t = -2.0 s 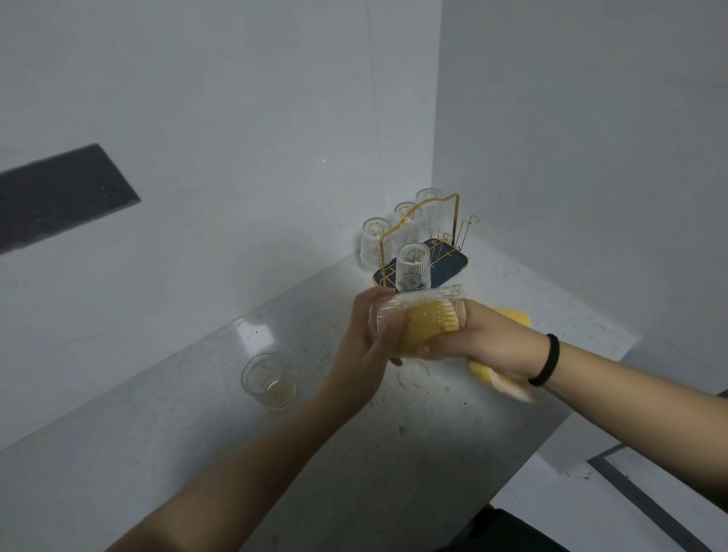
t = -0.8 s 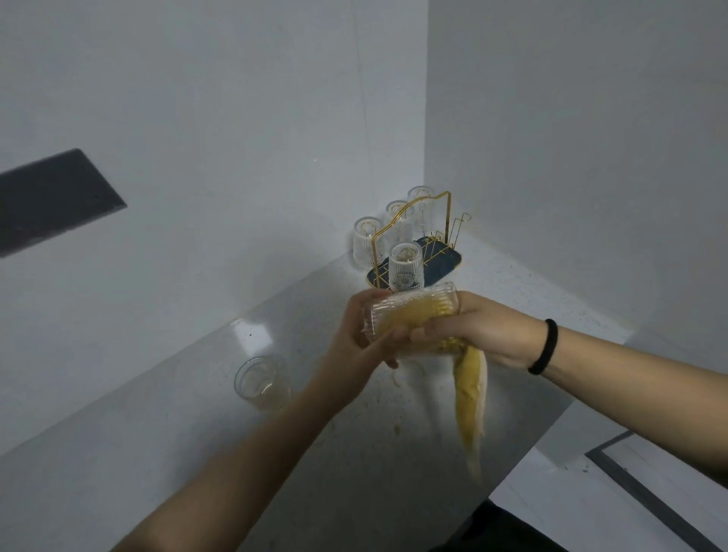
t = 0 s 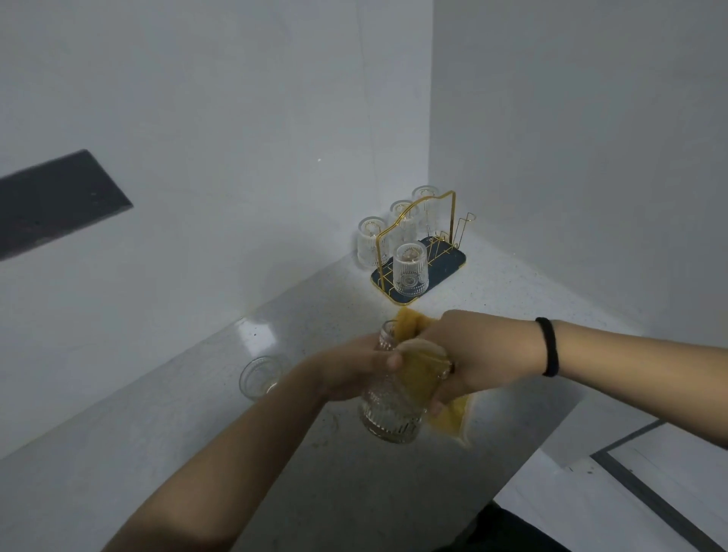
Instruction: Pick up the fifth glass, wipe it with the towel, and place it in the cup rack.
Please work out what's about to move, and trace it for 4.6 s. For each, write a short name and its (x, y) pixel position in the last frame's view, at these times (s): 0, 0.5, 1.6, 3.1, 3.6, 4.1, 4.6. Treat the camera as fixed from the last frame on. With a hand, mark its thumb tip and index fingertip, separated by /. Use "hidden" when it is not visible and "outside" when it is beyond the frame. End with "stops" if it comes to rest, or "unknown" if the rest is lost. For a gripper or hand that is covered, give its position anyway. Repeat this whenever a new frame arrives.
clear ribbed drinking glass: (400, 387) (368, 299) (394, 326) (420, 312) (438, 296) (469, 262) (479, 235)
yellow towel: (432, 373) (423, 333) (437, 314) (452, 321) (470, 307) (502, 267) (513, 240)
left hand: (426, 358)/(449, 356) (373, 265)/(388, 270) (412, 293)/(404, 293) (425, 306)/(414, 303) (449, 305)/(419, 293) (479, 255)/(456, 260) (489, 228)/(470, 240)
right hand: (422, 411)/(406, 380) (440, 301)/(403, 299) (463, 266)/(425, 272) (471, 246)/(460, 290) (492, 235)/(480, 274) (514, 204)/(510, 236) (518, 184)/(519, 209)

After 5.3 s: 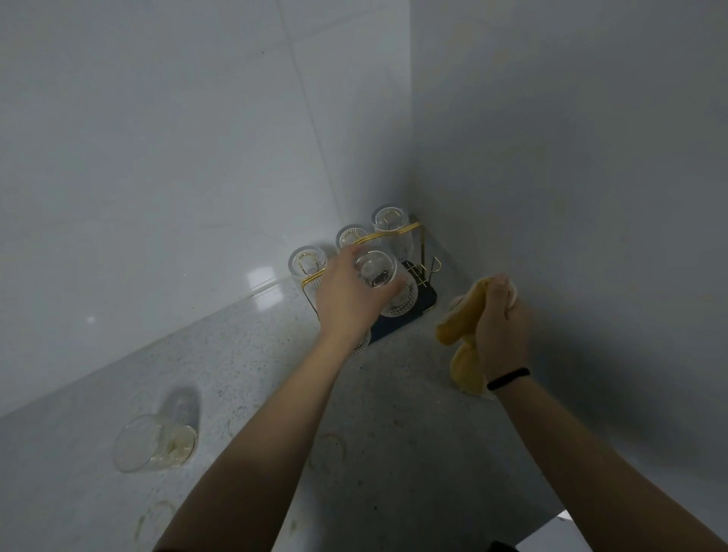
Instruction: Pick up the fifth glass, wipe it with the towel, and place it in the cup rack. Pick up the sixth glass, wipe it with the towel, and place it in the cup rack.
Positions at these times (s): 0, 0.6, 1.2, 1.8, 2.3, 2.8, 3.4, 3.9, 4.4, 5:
clear ribbed drinking glass: (387, 282) (390, 299) stops
clear ribbed drinking glass: (155, 444) (155, 444) (155, 444) (153, 440) (152, 438) (116, 499) outside outside outside outside
yellow towel: (466, 332) (468, 340) (382, 386) (200, 489) (201, 491) outside outside outside outside outside
left hand: (404, 272)/(366, 242) (411, 290)/(371, 268) (327, 326)/(315, 314) (162, 448)/(128, 414) (169, 453)/(141, 412) (84, 500)/(155, 438) outside (30, 548)/(122, 525) outside/(115, 541) outside/(142, 502)
right hand: (501, 277)/(466, 294) (502, 288)/(466, 314) (411, 323)/(378, 341) (214, 444)/(211, 440) (211, 454)/(223, 437) outside/(114, 482) (146, 529)/(174, 455) (159, 507)/(149, 488) (157, 512)/(139, 494) outside/(150, 480)

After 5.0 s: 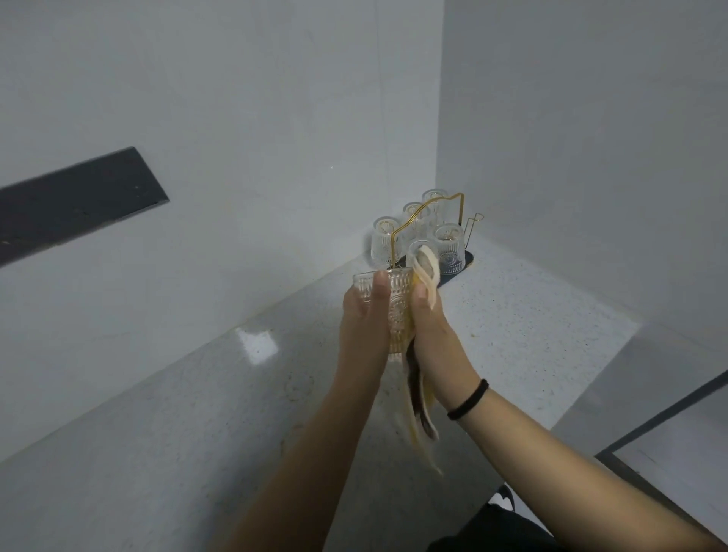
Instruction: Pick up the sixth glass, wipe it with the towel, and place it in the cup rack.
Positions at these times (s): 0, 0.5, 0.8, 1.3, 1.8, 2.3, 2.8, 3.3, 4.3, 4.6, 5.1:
clear ribbed drinking glass: (383, 312) (393, 313) (394, 307) (390, 308) (392, 311) (389, 313) (394, 313) (400, 308) (399, 350) (412, 314) (408, 322)
yellow towel: (417, 353) (422, 363) (424, 359) (418, 359) (419, 360) (419, 365) (423, 362) (423, 359) (436, 360) (451, 342) (433, 319)
left hand: (393, 265)/(400, 282) (393, 276)/(413, 275) (379, 262)/(385, 285) (387, 266)/(381, 282) (397, 264)/(405, 286) (395, 267)/(400, 293) (405, 268)/(412, 292) (411, 272)/(420, 286) (429, 317)/(437, 340) (403, 298)/(395, 288) (386, 274)/(407, 300)
right hand: (418, 275)/(411, 259) (428, 271)/(395, 280) (429, 274)/(413, 265) (426, 272)/(405, 264) (427, 271)/(413, 260) (421, 276)/(412, 251) (427, 277)/(421, 251) (433, 272)/(419, 257) (424, 368)/(391, 356) (430, 332)/(393, 311) (410, 358)/(390, 344)

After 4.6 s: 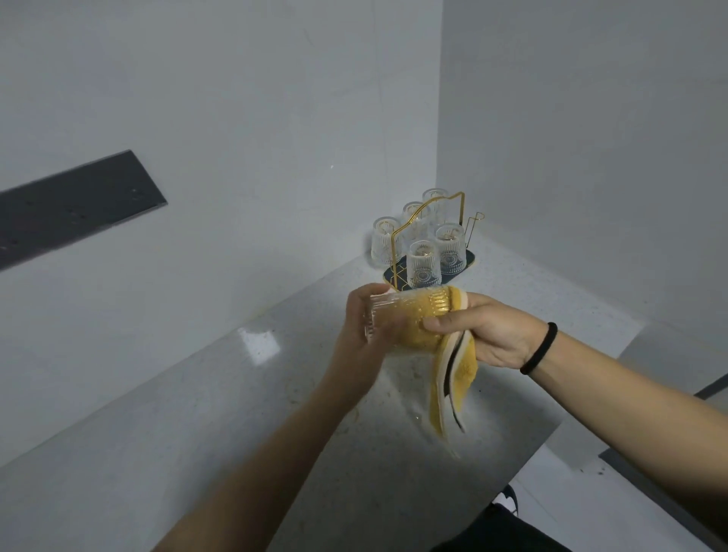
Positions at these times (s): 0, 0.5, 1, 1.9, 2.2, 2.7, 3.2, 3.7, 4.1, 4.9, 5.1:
clear ribbed drinking glass: (409, 320) (406, 327) (405, 336) (407, 344) (413, 331) (411, 330) (407, 359) (382, 309) (381, 291) (401, 332) (417, 343)
yellow towel: (449, 347) (431, 323) (444, 328) (438, 355) (445, 350) (448, 350) (440, 344) (448, 328) (416, 358) (443, 321) (458, 340)
left hand: (400, 303)/(393, 292) (384, 277)/(405, 303) (383, 290)/(407, 329) (389, 303)/(411, 347) (398, 320)/(395, 313) (400, 331)/(394, 315) (419, 359)/(431, 340) (399, 278)/(408, 273) (393, 266)/(384, 262) (429, 310)/(434, 299) (441, 312)/(443, 318)
right hand: (427, 338)/(391, 315) (408, 363)/(389, 349) (406, 375)/(388, 359) (410, 384)/(390, 366) (414, 373)/(384, 354) (420, 369)/(388, 351) (430, 383)/(418, 360) (448, 293)/(413, 282) (449, 289)/(399, 281) (465, 254)/(423, 266) (462, 257)/(432, 297)

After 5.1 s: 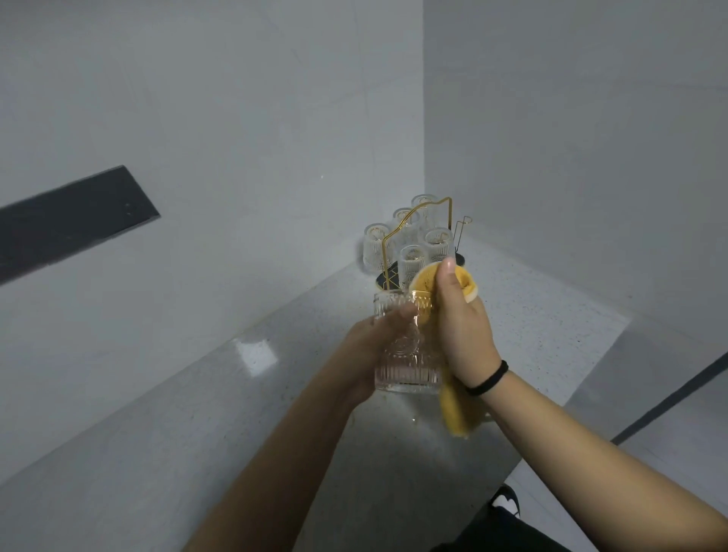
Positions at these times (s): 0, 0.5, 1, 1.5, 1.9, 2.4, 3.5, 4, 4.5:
clear ribbed drinking glass: (407, 340) (408, 324) (405, 314) (409, 313) (410, 312) (414, 312) (447, 292) (469, 224) (466, 218)
yellow towel: (446, 336) (443, 328) (440, 333) (442, 334) (443, 336) (447, 329) (495, 295) (532, 248) (529, 235)
left hand: (428, 309)/(432, 317) (410, 304)/(421, 310) (406, 303)/(411, 301) (380, 294)/(420, 307) (383, 296)/(417, 305) (386, 299)/(430, 315) (430, 279)/(436, 292) (480, 198)/(443, 208) (484, 202)/(455, 194)
right hand: (447, 256)/(420, 296) (454, 245)/(445, 290) (456, 244)/(446, 285) (456, 242)/(450, 284) (453, 244)/(449, 289) (461, 242)/(456, 285) (514, 235)/(504, 266) (550, 201)/(549, 225) (537, 197)/(540, 213)

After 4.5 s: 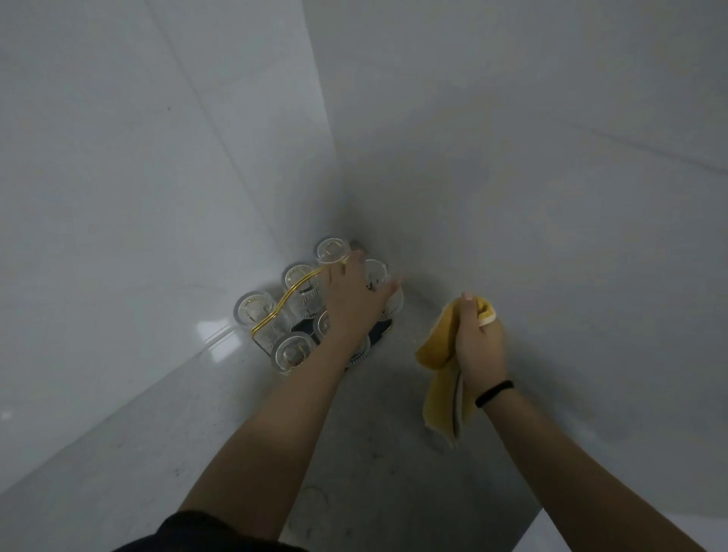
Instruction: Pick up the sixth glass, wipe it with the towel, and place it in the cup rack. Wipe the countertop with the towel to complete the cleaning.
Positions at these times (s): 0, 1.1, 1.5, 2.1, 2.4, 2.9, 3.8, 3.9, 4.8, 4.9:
yellow towel: (447, 362) (411, 356) (268, 473) outside outside outside (158, 502) (165, 503) (312, 512) (335, 535)
left hand: (399, 275)/(363, 253) (382, 315)/(389, 313) (198, 425)/(199, 416) outside outside outside (157, 515)/(143, 477) (168, 516)/(154, 477) (305, 534)/(302, 476) outside/(326, 502)
right hand: (467, 291)/(466, 327) (421, 295)/(400, 311) (273, 396)/(273, 387) outside outside outside/(200, 544) (150, 511)/(165, 462) (156, 515)/(178, 466) (314, 516)/(328, 469) (335, 540)/(347, 490)

